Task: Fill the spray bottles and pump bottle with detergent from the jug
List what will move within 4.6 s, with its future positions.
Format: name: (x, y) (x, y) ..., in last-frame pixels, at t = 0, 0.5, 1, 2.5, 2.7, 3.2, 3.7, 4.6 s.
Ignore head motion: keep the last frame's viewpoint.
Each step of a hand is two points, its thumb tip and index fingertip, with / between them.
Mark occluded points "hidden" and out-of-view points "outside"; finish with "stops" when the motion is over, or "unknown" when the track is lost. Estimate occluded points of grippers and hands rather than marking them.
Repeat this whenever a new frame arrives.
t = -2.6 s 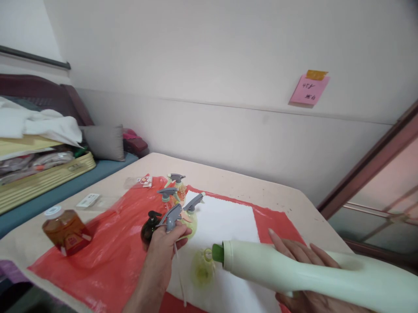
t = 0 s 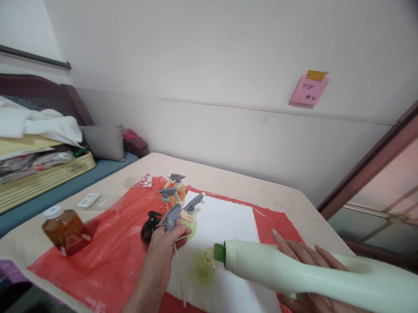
pale green detergent jug: hidden (319, 277) (320, 277) (306, 275) (285, 260) (243, 228) (245, 229) (249, 229)
smooth yellow spray bottle: (204, 267) (204, 267) (204, 267) (204, 267) (204, 267) (204, 267) (204, 267) (211, 262)
gray spray head with tube: (171, 217) (171, 217) (171, 217) (171, 217) (170, 217) (162, 214) (178, 216) (190, 212)
left hand: (186, 220)/(182, 222) (187, 221)/(182, 223) (188, 222)/(183, 224) (187, 220)/(182, 223) (186, 220)/(183, 222) (175, 213)/(175, 214) (193, 215)/(196, 218) (196, 213)/(202, 221)

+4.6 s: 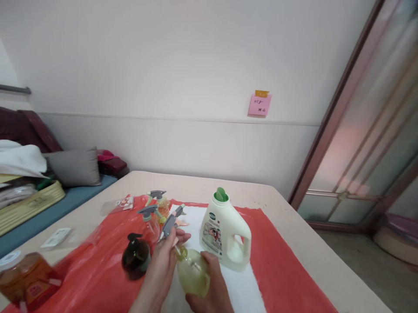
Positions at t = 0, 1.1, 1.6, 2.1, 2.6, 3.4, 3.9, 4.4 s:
smooth yellow spray bottle: (193, 270) (202, 262) (201, 264) (196, 282) (192, 272) (194, 279) (193, 282) (194, 287)
gray spray head with tube: (169, 226) (164, 232) (168, 228) (165, 228) (162, 229) (171, 226) (170, 230) (173, 234)
right hand: (194, 294)/(201, 255) (205, 284)/(209, 247) (204, 288)/(206, 247) (209, 255)/(194, 265) (193, 281)/(194, 260) (209, 256)/(179, 282) (192, 304)/(195, 264) (212, 289)/(186, 269)

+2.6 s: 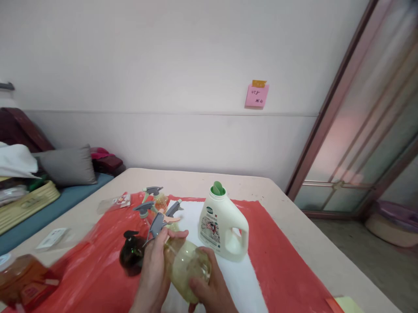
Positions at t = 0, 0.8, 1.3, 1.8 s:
smooth yellow spray bottle: (187, 268) (189, 275) (186, 279) (188, 284)
gray spray head with tube: (157, 226) (166, 223) (165, 227) (168, 231)
left hand: (170, 226)/(171, 237) (177, 232)/(187, 232) (180, 235)/(191, 237) (184, 236)/(190, 246)
right hand: (189, 276)/(191, 255) (206, 250)/(176, 277) (188, 299)/(191, 259) (207, 284)/(183, 265)

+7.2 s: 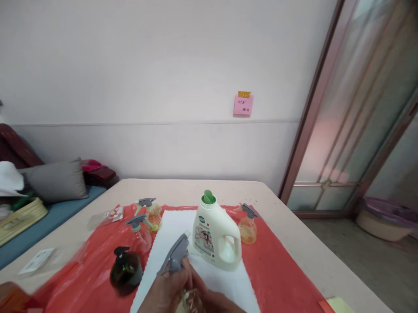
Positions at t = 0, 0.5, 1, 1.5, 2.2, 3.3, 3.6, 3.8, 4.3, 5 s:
pale green detergent jug: (216, 233) (216, 233) (216, 233) (213, 232) (241, 243) (261, 258) (262, 255) stops
ribbed yellow spray bottle: (190, 302) (193, 280) (187, 284) (181, 288) stops
gray spray head with tube: (175, 255) (130, 257) (83, 260) (97, 253) (96, 251) (108, 243) stops
right hand: (201, 308)/(188, 291) (201, 309)/(197, 263) unknown

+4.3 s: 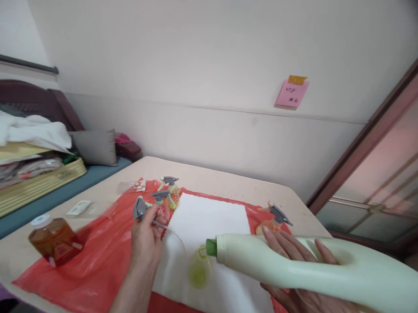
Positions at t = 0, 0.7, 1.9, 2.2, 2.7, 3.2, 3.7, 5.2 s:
right hand: (272, 266)/(261, 233) (271, 268)/(262, 235) (281, 270)/(263, 239) (289, 270)/(263, 241) (290, 272)/(262, 241) (291, 270)/(261, 241) (291, 271)/(264, 240) (287, 272)/(260, 241)

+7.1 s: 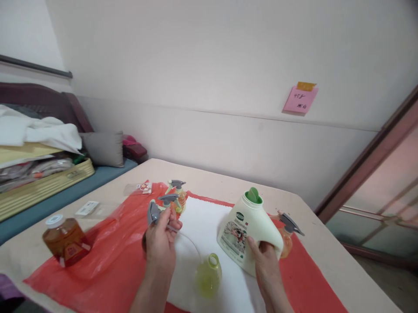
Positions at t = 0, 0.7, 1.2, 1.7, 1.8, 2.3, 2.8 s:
ribbed yellow spray bottle: (209, 276) (209, 276) (214, 266) (231, 269) (231, 269) (229, 288) (218, 273)
gray spray head with tube: (154, 213) (200, 224) (197, 222) (197, 222) (196, 222) (194, 222) (185, 216)
left hand: (168, 208)/(170, 218) (214, 227)/(213, 242) (210, 223)/(213, 233) (211, 226)/(217, 232) (212, 227)/(218, 236) (207, 227)/(210, 239) (199, 220)/(200, 228)
right hand: (249, 232)/(254, 225) (218, 296)/(226, 256) (209, 287)/(220, 253) (225, 286)/(232, 255) (225, 287)/(231, 254) (238, 261)/(214, 265) (210, 302)/(225, 258)

